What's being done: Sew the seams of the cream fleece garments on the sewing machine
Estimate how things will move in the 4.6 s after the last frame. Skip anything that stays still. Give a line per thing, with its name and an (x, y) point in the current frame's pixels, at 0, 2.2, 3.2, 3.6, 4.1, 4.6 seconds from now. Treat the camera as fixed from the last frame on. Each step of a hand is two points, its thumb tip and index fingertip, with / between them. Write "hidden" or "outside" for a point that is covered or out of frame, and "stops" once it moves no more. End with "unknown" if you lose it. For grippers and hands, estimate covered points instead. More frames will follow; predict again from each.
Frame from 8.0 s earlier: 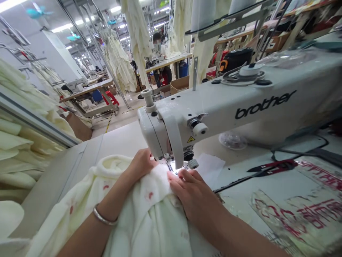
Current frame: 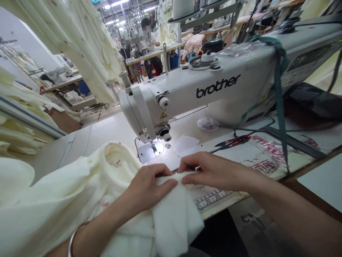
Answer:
cream fleece garment with pink prints: (104, 196) (85, 188) (91, 187) (86, 179) (86, 175) (51, 191)
left hand: (175, 181)/(174, 184) (149, 147)/(148, 148) (148, 148)/(147, 151) (148, 147)/(148, 148) unknown
right hand: (184, 179)/(183, 178) (170, 161)/(158, 161) (173, 161)/(164, 167) (172, 168)/(158, 165) (166, 168)/(152, 165) (157, 170)/(144, 166)

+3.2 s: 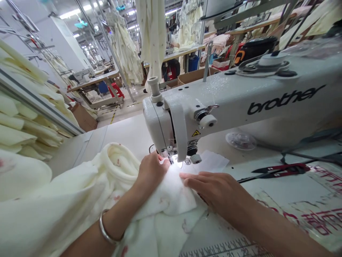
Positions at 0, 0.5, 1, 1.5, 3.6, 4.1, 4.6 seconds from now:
cream fleece garment with pink prints: (102, 200) (98, 190) (98, 184) (62, 203) hidden hidden hidden
right hand: (197, 184)/(185, 189) (194, 192)/(177, 185) (186, 190)/(169, 182) (178, 194)/(160, 184) unknown

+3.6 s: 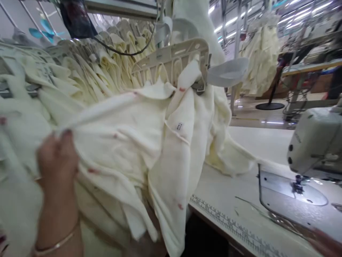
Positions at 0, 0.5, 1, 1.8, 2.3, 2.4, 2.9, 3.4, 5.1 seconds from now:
cream fleece garment with pink prints: (147, 146) (108, 143) (204, 212) (206, 170) (208, 162) (205, 164) (213, 155) (206, 156) (214, 150)

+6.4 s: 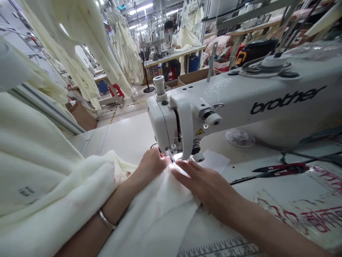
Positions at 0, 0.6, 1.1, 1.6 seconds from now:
cream fleece garment with pink prints: (96, 189) (100, 192) (109, 172) (101, 179)
left hand: (166, 159)/(166, 162) (165, 159)/(166, 162) (164, 151)/(166, 149) (162, 153)/(162, 154)
right hand: (196, 179)/(178, 176) (197, 177)/(192, 188) (182, 185)/(175, 181) (180, 187)/(170, 173)

